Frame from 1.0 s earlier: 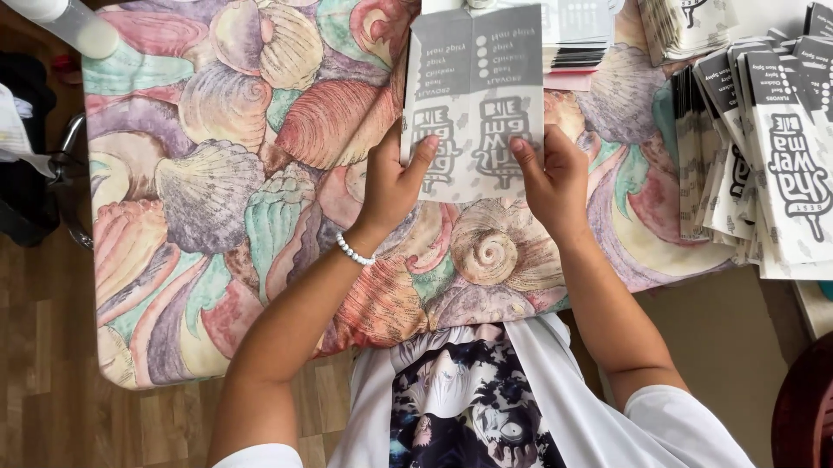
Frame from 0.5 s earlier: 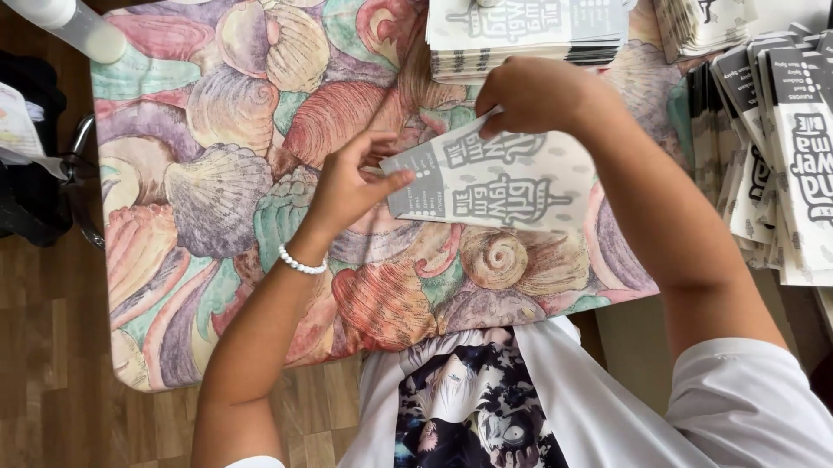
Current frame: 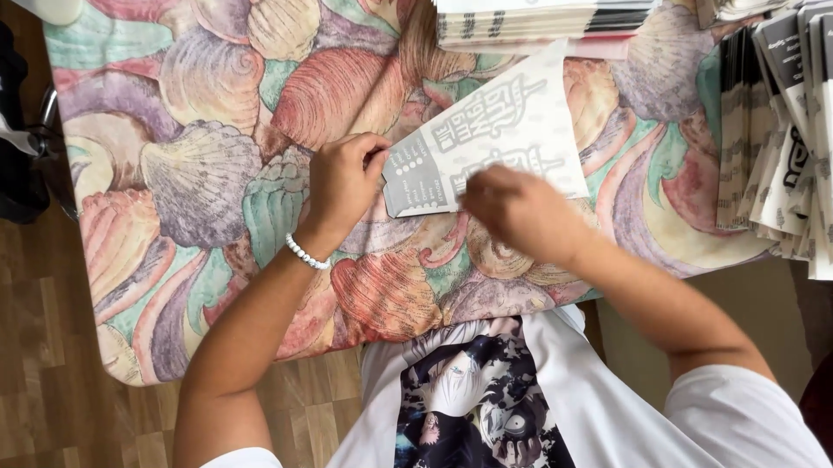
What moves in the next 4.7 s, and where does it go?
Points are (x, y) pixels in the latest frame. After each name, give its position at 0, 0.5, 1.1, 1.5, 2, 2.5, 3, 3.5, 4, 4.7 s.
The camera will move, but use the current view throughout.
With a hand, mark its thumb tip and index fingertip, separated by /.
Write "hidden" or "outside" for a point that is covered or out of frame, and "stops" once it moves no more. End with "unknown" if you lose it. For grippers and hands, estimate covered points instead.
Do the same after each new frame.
black-and-white printed shawarma paper wrapper: (492, 143) (509, 168) (495, 174) (488, 172) stops
left hand: (385, 153)/(391, 149) (405, 212)/(412, 208) (407, 215)/(412, 214) (407, 218)/(414, 215) (408, 222)/(415, 216) (402, 212)/(411, 213) (402, 213)/(407, 215) (407, 210)/(409, 217) (411, 219)/(415, 214) (413, 214)/(417, 209)
right hand: (463, 200)/(465, 198) (461, 230)/(455, 217) (448, 210)/(449, 210) (450, 206)/(448, 207) (453, 205)/(451, 206) (478, 206)/(478, 204) (506, 205)/(505, 201) (562, 194)/(544, 187) (555, 193)/(550, 193) (541, 195)/(536, 197)

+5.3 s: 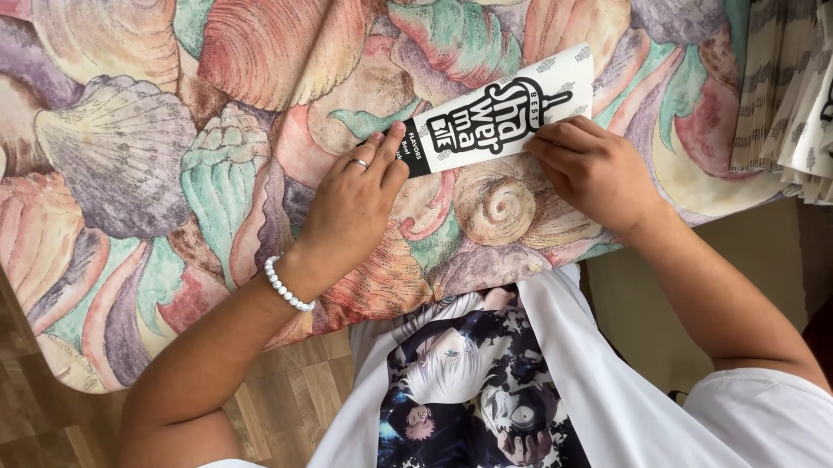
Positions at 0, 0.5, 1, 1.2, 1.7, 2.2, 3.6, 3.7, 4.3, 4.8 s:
left hand: (393, 182)/(396, 170) (398, 183)/(400, 172) (387, 179)/(398, 175) (395, 184)/(420, 171) (402, 194)/(426, 169) (388, 184)/(410, 165) (390, 183)/(409, 157) (388, 182)/(402, 154) (385, 182)/(388, 141) (395, 163)/(387, 130)
right hand: (542, 149)/(535, 152) (421, 138)/(429, 140) (586, 43)/(575, 67) (578, 87)/(564, 90) (547, 153)/(541, 151) (550, 151)/(544, 150) (555, 156)/(545, 161) (576, 148)/(562, 156) (477, 150)/(448, 134) (583, 63)/(535, 55)

